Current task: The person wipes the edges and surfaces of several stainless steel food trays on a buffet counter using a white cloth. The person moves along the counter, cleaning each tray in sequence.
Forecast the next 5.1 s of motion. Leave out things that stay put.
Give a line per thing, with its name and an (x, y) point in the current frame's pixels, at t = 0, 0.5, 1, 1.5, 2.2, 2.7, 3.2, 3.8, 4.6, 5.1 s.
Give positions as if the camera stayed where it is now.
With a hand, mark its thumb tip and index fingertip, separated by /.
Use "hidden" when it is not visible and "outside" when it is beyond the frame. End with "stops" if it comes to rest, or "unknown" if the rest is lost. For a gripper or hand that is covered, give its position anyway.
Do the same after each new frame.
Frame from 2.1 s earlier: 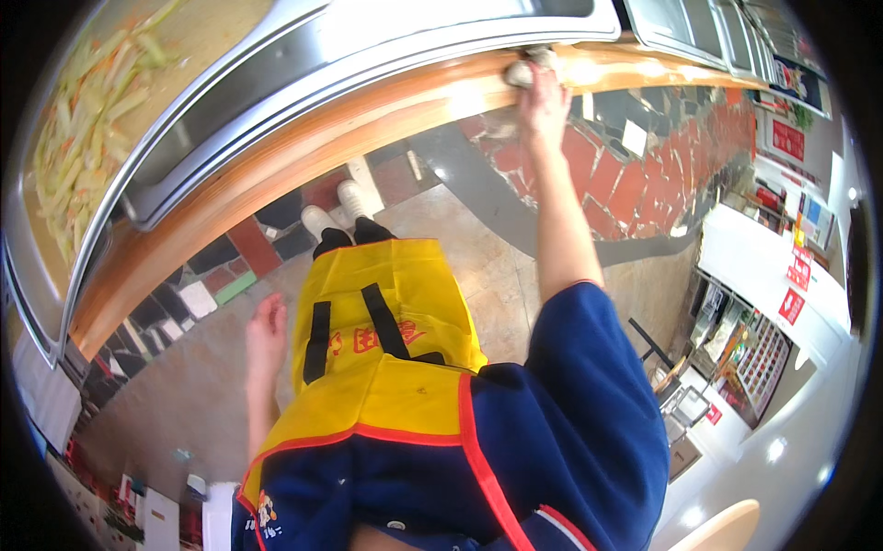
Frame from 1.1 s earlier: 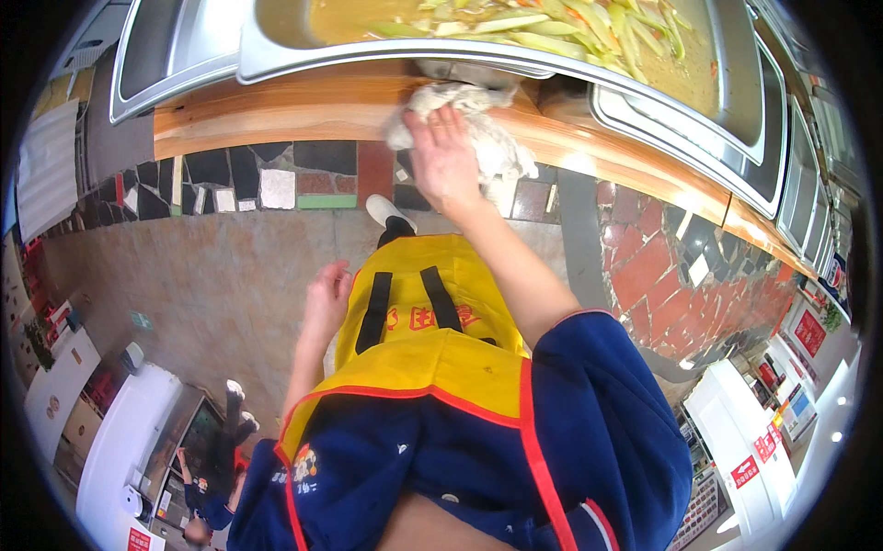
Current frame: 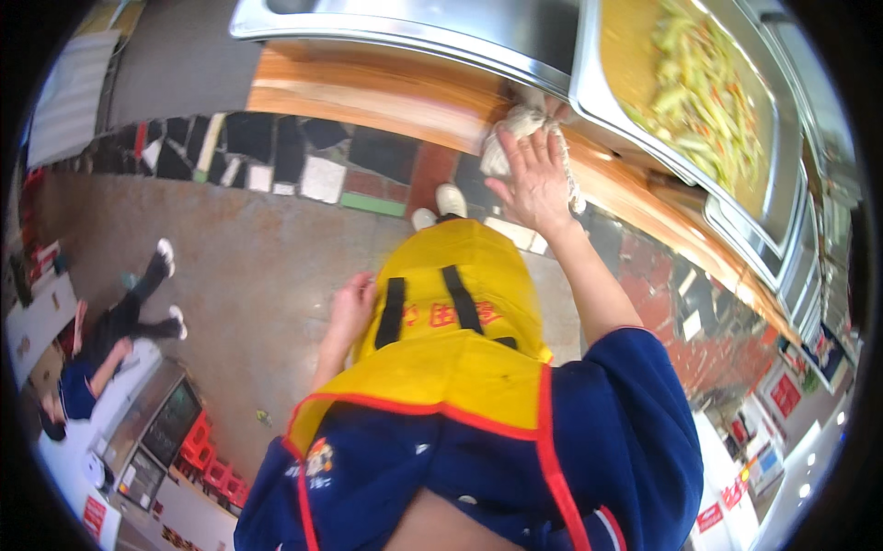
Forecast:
white cleaning cloth: (527, 149) (355, 98) (349, 102) (293, 183) (292, 110) (356, 51) (214, 128) (335, 152) (199, 97) (236, 39)
left hand: (371, 285)/(368, 276) (324, 268)/(324, 260) (238, 199)/(242, 187) (261, 205)/(268, 193) (242, 208)/(248, 198) (243, 181)/(248, 171) (236, 161)/(240, 153) (191, 142)/(197, 133) (195, 83)/(233, 92) (224, 42)/(242, 48)
right hand: (494, 177)/(503, 127) (340, 109)/(324, 85) (339, 118)/(327, 86) (323, 167)/(328, 142) (276, 138)/(254, 112) (349, 67)/(331, 25) (215, 142)/(210, 116) (349, 124)/(376, 117) (213, 81)/(225, 29) (277, 16)/outside

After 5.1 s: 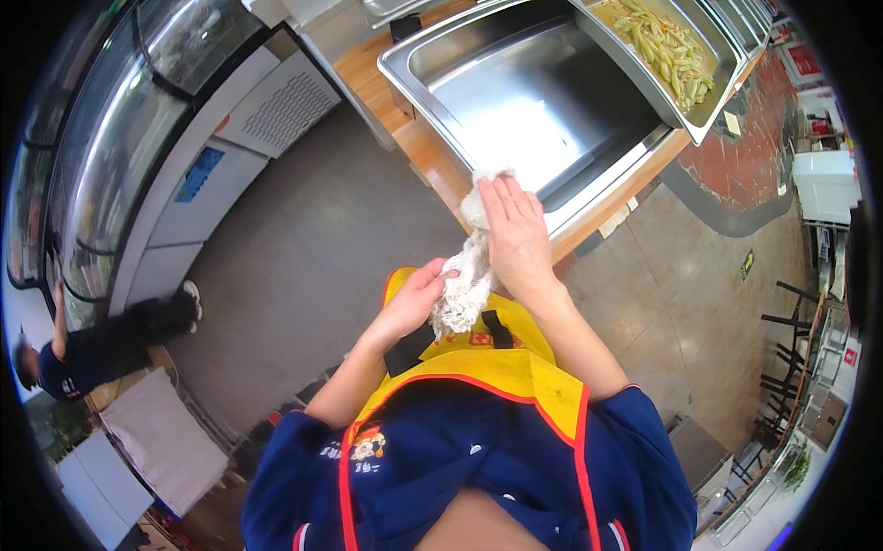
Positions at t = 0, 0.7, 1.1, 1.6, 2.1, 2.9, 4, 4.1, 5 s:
white cleaning cloth: (472, 262) (358, 150) (379, 102) (402, 152) (508, 325) (342, 148) (517, 339) (550, 372) (719, 201)
left hand: (449, 274)/(463, 268) (344, 152)/(360, 150) (355, 110)/(376, 105) (375, 168)/(392, 171) (484, 317)/(485, 315) (319, 170)/(327, 165) (513, 339)/(511, 334) (551, 372)/(547, 370) (679, 236)/(678, 233)
right hand: (498, 222)/(487, 182) (360, 108)/(357, 96) (398, 61)/(405, 46) (424, 143)/(434, 121) (541, 338)/(549, 333) (346, 129)/(346, 106) (527, 342)/(532, 329) (556, 379)/(568, 360) (721, 205)/(729, 188)

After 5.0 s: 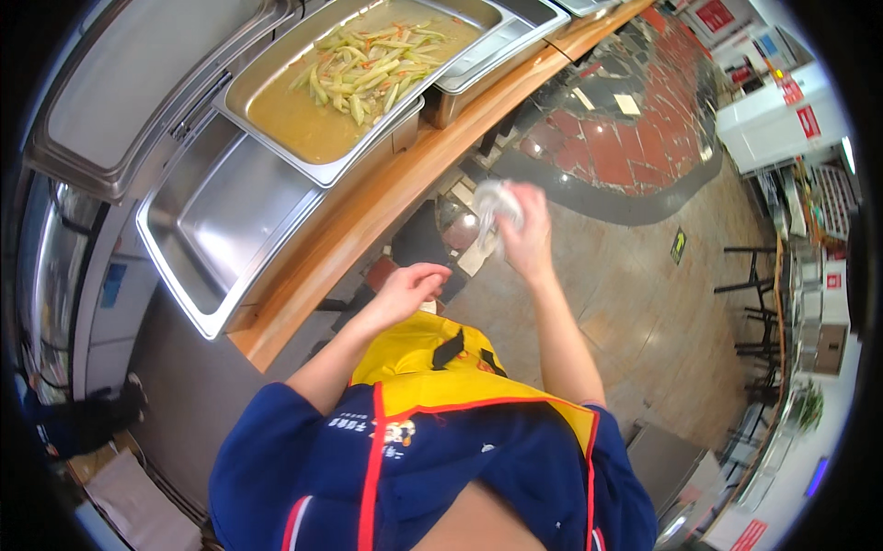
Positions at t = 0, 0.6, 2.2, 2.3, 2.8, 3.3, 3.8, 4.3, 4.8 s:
white cleaning cloth: (493, 214) (486, 83) (574, 25) (567, 25) (591, 21) (619, 14) (610, 9) outside outside
left hand: (437, 278)/(448, 272) (426, 295)/(428, 286) (475, 168)/(474, 168) (500, 143)/(497, 144) (584, 97)/(580, 96) (609, 79)/(605, 79) (621, 51)/(617, 51) (618, 41)/(611, 39) (613, 44)/(607, 43)
right hand: (500, 217)/(506, 190) (471, 91)/(464, 86) (567, 35)/(566, 27) (570, 35)/(563, 25) (584, 24)/(579, 20) (614, 17)/(613, 14) (609, 16)/(604, 6) outside outside

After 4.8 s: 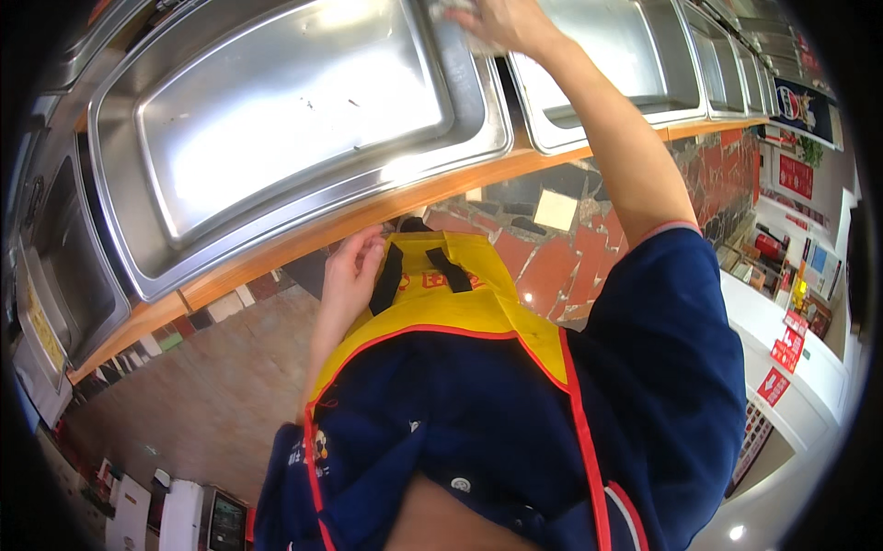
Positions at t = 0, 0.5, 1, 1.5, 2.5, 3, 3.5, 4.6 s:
white cleaning cloth: (466, 19) (514, 143) (518, 158) (402, 197) (351, 214) (534, 179) (612, 146) (609, 158)
left hand: (377, 246)/(376, 229) (392, 255)/(396, 237) (364, 244)/(367, 226) (341, 216)/(348, 199) (308, 244)/(316, 228) (336, 229)/(341, 218) (448, 212)/(451, 205) (467, 205)/(465, 195)
right hand: (446, 10)/outside (498, 166)/(504, 144) (507, 170)/(508, 145) (379, 223)/(372, 188) (306, 245)/(303, 223) (509, 178)/(515, 163) (601, 146)/(607, 130) (597, 155)/(602, 144)

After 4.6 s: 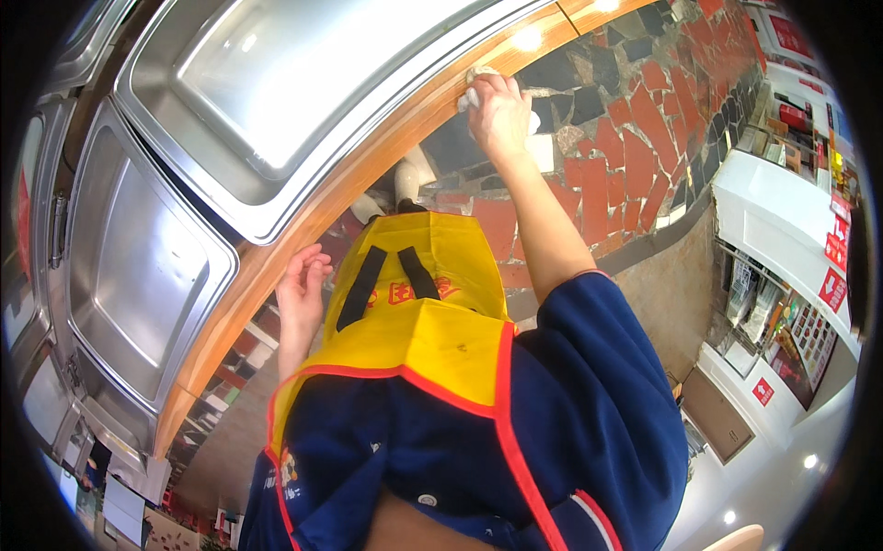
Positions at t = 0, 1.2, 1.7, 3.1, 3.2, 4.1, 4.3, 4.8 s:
white cleaning cloth: (491, 99) (584, 48) (313, 190) outside (623, 2) outside (165, 80) (266, 202)
left hand: (317, 262)/(318, 248) (309, 264)/(309, 250) (292, 244)/(288, 225) (284, 253)/(282, 249) (288, 253)/(285, 247) (324, 235)/(319, 230) (332, 227)/(326, 217) (328, 219)/(323, 213)
right hand: (472, 104)/(471, 87) (584, 37)/(591, 20) (292, 235)/(297, 215) outside outside outside (134, 100)/(138, 78) (247, 215)/(249, 191)

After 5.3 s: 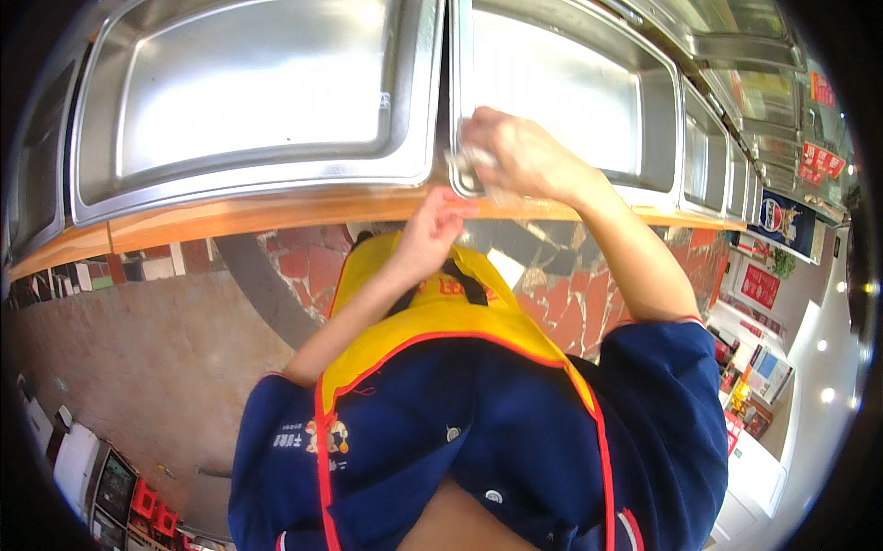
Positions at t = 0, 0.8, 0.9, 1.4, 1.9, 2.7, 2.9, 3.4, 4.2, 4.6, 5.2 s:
white cleaning cloth: (480, 165) (434, 155) (423, 184) (650, 249) (690, 214) (674, 166) (665, 134) (663, 113) (674, 208) (667, 206) (684, 209)
left hand: (460, 215)/(461, 200) (396, 211)/(395, 188) (387, 216)/(373, 187) (539, 238)/(543, 209) (688, 216)/(687, 212) (667, 202)/(666, 190) (671, 206)/(672, 192) (670, 202)/(665, 189) (663, 201)/(671, 192) (654, 200)/(668, 193) (661, 195)/(676, 190)
right hand: (481, 164)/(468, 140) (401, 178)/(411, 160) (389, 221)/(391, 206) (663, 235)/(645, 215) (686, 223)/(697, 198) (672, 175)/(674, 159) (667, 139)/(670, 130) (665, 117)/(662, 107) (674, 219)/(676, 209) (669, 219)/(667, 213) (687, 219)/(683, 213)

